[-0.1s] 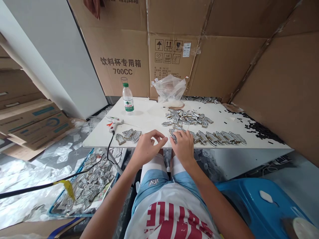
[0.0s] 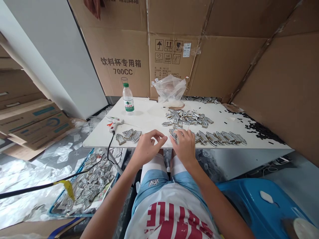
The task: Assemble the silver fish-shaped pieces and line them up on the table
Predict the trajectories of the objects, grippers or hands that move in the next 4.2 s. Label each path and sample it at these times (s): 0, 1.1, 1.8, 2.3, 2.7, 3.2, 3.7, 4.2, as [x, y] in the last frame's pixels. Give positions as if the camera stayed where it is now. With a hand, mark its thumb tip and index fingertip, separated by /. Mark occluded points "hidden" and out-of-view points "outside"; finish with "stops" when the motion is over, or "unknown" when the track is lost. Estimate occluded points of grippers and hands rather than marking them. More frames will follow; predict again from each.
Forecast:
silver fish-shaped piece: hidden [179, 123] [184, 141] [179, 143] [179, 145] [180, 146] [178, 143] [171, 144]
left hand: [167, 137]/[165, 140] [165, 139]/[172, 135] [170, 134]/[165, 141] [175, 137]/[172, 140] [171, 138]/[171, 140] [178, 147]/[178, 150] [176, 141]/[171, 139] [173, 143]/[167, 150]
right hand: [172, 135]/[173, 134] [176, 125]/[183, 124] [186, 143]/[189, 140] [183, 146]/[183, 143] [181, 148]/[182, 144] [181, 149]/[181, 144] [182, 148]/[181, 141] [174, 155]/[172, 150]

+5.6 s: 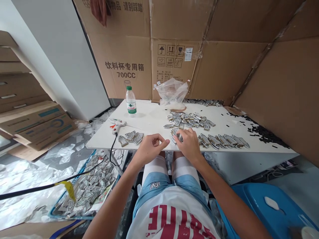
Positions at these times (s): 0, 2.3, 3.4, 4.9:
silver fish-shaped piece: hidden [189, 102] [179, 156] [177, 159]
left hand: [171, 140]/[164, 148] [174, 144]/[182, 141] [178, 149]/[183, 147] [168, 144]/[178, 147]
right hand: [175, 135]/[176, 137] [188, 109]/[191, 105] [180, 157]/[179, 153] [181, 155]/[179, 151]

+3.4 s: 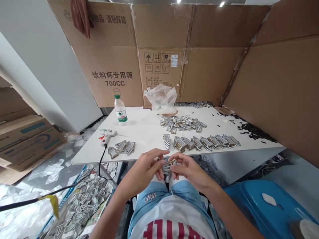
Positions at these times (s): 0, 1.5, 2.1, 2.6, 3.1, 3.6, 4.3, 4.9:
silver fish-shaped piece: [168, 166] [170, 169] [171, 169] [170, 170] [170, 169] [174, 158] [179, 159] [248, 143]
left hand: [166, 159]/[173, 155] [157, 154]/[168, 156] [170, 158]/[170, 155] [172, 162]/[174, 162] [172, 163]/[174, 164] [175, 160]/[171, 157] [174, 161]/[172, 160] [167, 157]/[165, 159]
right hand: [170, 167]/[169, 162] [171, 164]/[170, 159] [172, 162]/[171, 158] [173, 160]/[169, 159] [174, 159]/[170, 159] [178, 155]/[175, 153] [187, 170]/[182, 168] [245, 139]/[249, 143]

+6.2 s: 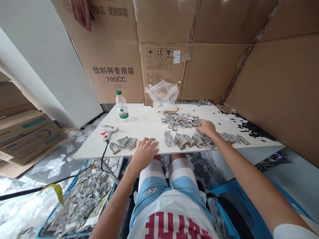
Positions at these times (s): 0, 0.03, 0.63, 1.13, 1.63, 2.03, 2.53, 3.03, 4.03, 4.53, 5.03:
silver fish-shaped piece: [198, 123] [198, 124] [219, 121] [195, 133] [178, 143] [176, 149] [177, 149] [176, 150] [177, 148] [175, 148] [172, 149]
left hand: [157, 148]/[159, 145] [158, 149]/[159, 146] [156, 152]/[159, 156] [153, 141]/[155, 143] [170, 145]/[169, 143] [174, 149]/[171, 147] [174, 148]/[169, 148] [174, 149]/[167, 147] [175, 153]/[170, 147] [168, 144]/[161, 153] [174, 149]/[175, 154]
right hand: [197, 129]/[200, 127] [198, 129]/[200, 127] [219, 124]/[220, 123] [195, 138]/[197, 136] [180, 152]/[181, 145] [176, 156]/[176, 149] [177, 155]/[177, 148] [176, 157]/[176, 150] [180, 157]/[178, 154] [179, 159]/[176, 153] [176, 162]/[172, 155]

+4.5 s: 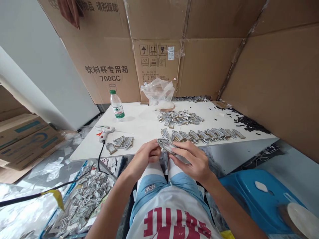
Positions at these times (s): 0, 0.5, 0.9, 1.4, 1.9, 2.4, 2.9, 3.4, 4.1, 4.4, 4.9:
silver fish-shaped piece: [167, 145] [164, 146] [173, 139] [245, 133] [238, 132] stops
silver fish-shaped piece: hidden hidden hidden hidden hidden hidden hidden hidden [172, 123] [177, 118] [169, 145]
left hand: [162, 141]/[155, 151] [168, 146]/[169, 151] [163, 141]/[164, 145] [164, 145]/[166, 148] [168, 149]/[166, 155] [155, 148]/[152, 142] [155, 150]/[156, 149] [151, 139]/[153, 142] [149, 135]/[146, 140] [152, 135]/[150, 140] [165, 145]/[159, 149]
right hand: [173, 156]/[169, 150] [170, 159]/[165, 152] [179, 151]/[175, 146] [244, 131]/[246, 132] [238, 132]/[243, 137] [242, 128]/[247, 126] [197, 136]/[195, 137] [172, 123]/[175, 124] [169, 124]/[173, 125] [177, 121]/[179, 122] [175, 149]/[176, 144]

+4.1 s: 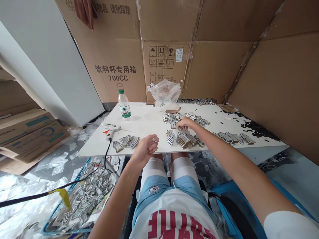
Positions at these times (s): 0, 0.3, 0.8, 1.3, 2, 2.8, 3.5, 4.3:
silver fish-shaped piece: [178, 125] [184, 120] [179, 146] [179, 150] [180, 149] [181, 147] [175, 148] [209, 133]
left hand: [159, 135]/[155, 140] [162, 135]/[159, 140] [176, 146]/[169, 150] [178, 149]/[170, 153] [177, 144]/[165, 152] [172, 139]/[166, 151] [179, 148]/[173, 154] [180, 146]/[173, 155]
right hand: [176, 126]/[179, 126] [184, 123]/[187, 124] [185, 151]/[185, 145] [182, 156]/[182, 149] [185, 155]/[184, 156] [188, 154]/[189, 155] [181, 158]/[180, 154] [211, 136]/[209, 136]

